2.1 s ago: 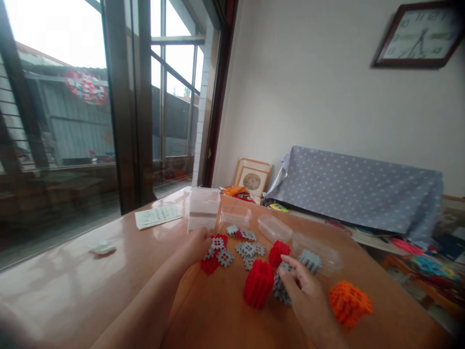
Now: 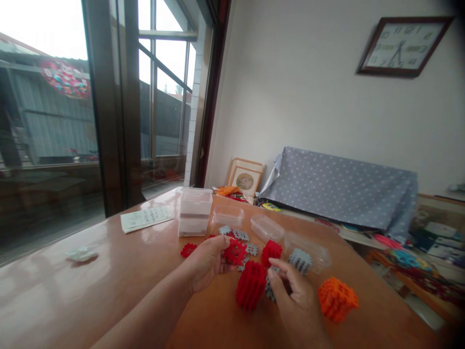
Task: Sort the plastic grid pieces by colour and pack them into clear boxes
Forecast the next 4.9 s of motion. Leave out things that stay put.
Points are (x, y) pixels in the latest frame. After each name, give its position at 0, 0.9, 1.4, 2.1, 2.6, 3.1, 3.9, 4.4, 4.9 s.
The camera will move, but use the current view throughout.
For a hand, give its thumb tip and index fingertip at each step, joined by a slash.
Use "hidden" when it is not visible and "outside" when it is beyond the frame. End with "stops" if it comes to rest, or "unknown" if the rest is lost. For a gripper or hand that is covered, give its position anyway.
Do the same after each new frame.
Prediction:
red plastic grid piece: (235, 251) (248, 282) (264, 260) (256, 267) (255, 269) (255, 269) hidden hidden hidden
red plastic grid piece: hidden hidden hidden hidden (202, 262) (207, 256) (237, 267) (248, 280) (261, 266)
left hand: (232, 242)/(236, 245) (251, 268)/(250, 255) (242, 245)/(241, 248) (242, 256)/(239, 256) (201, 249)/(201, 249) (204, 265)/(207, 262) (238, 253)/(233, 256) (247, 266)/(243, 266) (243, 249)/(239, 258)
right hand: (272, 274)/(269, 264) (260, 306)/(254, 268) (274, 271)/(274, 254) (265, 278)/(266, 258) (273, 270)/(270, 260) (274, 269)/(271, 262) (263, 288)/(265, 258) (256, 304)/(254, 267) (268, 280)/(270, 260)

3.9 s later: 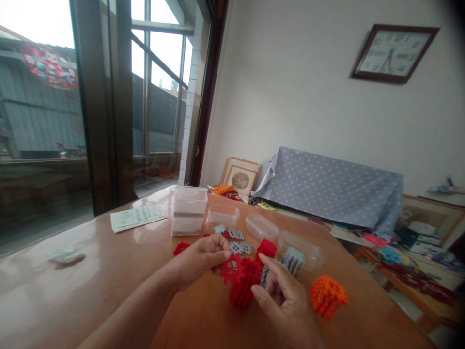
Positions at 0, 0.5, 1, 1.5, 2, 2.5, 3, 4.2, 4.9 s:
red plastic grid piece: (231, 268) (242, 280) (255, 266) (251, 266) stops
red plastic grid piece: hidden hidden hidden hidden hidden hidden hidden (205, 233) (235, 243)
left hand: (233, 253)/(227, 256) (242, 266)/(237, 266) (237, 249)/(234, 258) (236, 266)/(235, 268) (238, 278)/(238, 278) (240, 278)/(239, 280) (230, 271)/(231, 270) (203, 229)/(208, 232) (229, 241)/(230, 244)
right hand: (257, 288)/(260, 258) (250, 304)/(249, 267) (262, 279)/(265, 259) (259, 278)/(263, 260) (268, 287)/(270, 288) (265, 284)/(265, 288) (268, 278)/(268, 286) (275, 270)/(271, 272) (261, 277)/(267, 258)

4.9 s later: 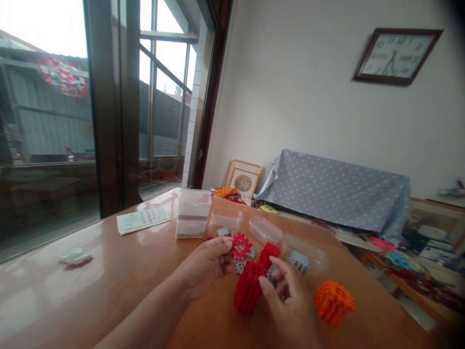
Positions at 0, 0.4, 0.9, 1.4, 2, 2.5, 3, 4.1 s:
red plastic grid piece: (239, 246) (255, 267) (261, 264) (256, 268) stops
red plastic grid piece: hidden hidden hidden hidden hidden hidden (216, 258) (233, 232)
grey plastic grid piece: (218, 267) (218, 267) (218, 267) (218, 267) (218, 267) (220, 264) (208, 291) (208, 291)
grey plastic grid piece: (217, 249) (217, 249) (217, 249) (217, 249) (217, 249) (219, 251) (203, 277) hidden
left hand: (233, 244)/(234, 247) (249, 265)/(243, 267) (245, 252)/(246, 261) (231, 240)/(231, 248) (208, 230)/(207, 235) (224, 271)/(224, 252) (217, 262)/(210, 255) (227, 236)/(225, 239)
right hand: (265, 280)/(271, 261) (262, 285)/(270, 255) (267, 281)/(271, 258) (264, 279)/(264, 260) (273, 275)/(271, 259) (273, 274)/(270, 263) (274, 272)/(271, 264) (291, 270)/(284, 262)

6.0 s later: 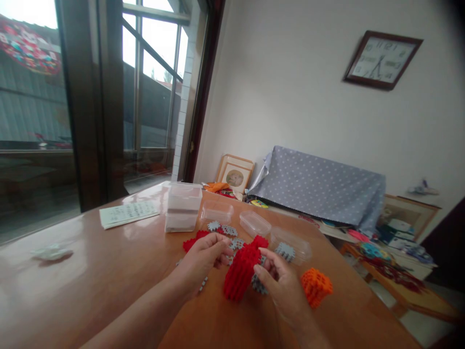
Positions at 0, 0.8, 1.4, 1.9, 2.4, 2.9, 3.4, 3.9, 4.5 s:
solid red toothed piece: (190, 245) (190, 245) (190, 245) hidden hidden hidden (225, 238) (231, 242) (263, 228)
left hand: (229, 240)/(229, 249) (235, 251)/(232, 253) (236, 252)/(234, 256) (216, 232)/(214, 237) (192, 253)/(195, 248) (195, 234)/(194, 241) (220, 233)/(221, 238) (224, 237)/(225, 243) (214, 228)/(216, 232)
right hand: (258, 265)/(259, 252) (260, 267)/(259, 256) (257, 268)/(255, 255) (267, 262)/(260, 264) (267, 261)/(260, 262) (278, 256)/(271, 257) (254, 254)/(257, 235) (237, 255)/(239, 232) (265, 235)/(268, 228)

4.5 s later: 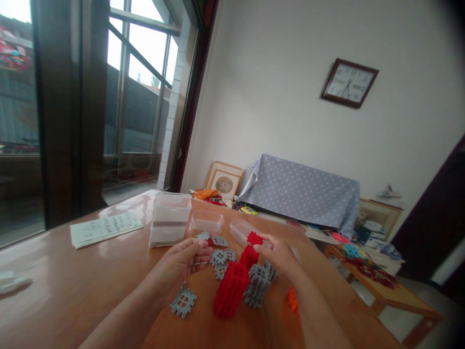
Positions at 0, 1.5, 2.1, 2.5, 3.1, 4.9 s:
solid red toothed piece: (254, 238) (253, 250) (253, 250) (253, 250) hidden hidden
solid red toothed piece: (192, 249) (192, 249) (190, 256) (193, 243) (214, 252) (251, 250)
left hand: (205, 242)/(207, 246) (189, 253)/(192, 251) (183, 262)/(186, 264) (191, 245)/(189, 251) (208, 245)/(207, 253) (200, 240)/(199, 247)
right hand: (257, 245)/(259, 238) (261, 258)/(259, 253) (275, 258)/(270, 256) (275, 259)/(271, 255) (223, 267)/(224, 236) (254, 261)/(251, 237)

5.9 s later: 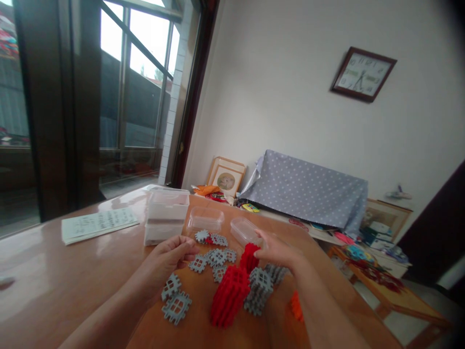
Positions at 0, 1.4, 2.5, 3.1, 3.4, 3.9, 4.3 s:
small red toothed piece: (209, 239) hidden (190, 257) (198, 263) (198, 264) (193, 263) (194, 261)
small grey toothed piece: (202, 236) hidden (194, 256) (193, 254) hidden hidden hidden
left hand: (195, 242)/(194, 249) (208, 252)/(210, 251) (196, 265)/(196, 252) (191, 260)/(191, 256) (189, 271)/(191, 271) (184, 271)/(190, 272) (186, 271)/(187, 270)
right hand: (259, 251)/(256, 230) (284, 286)/(275, 281) stops

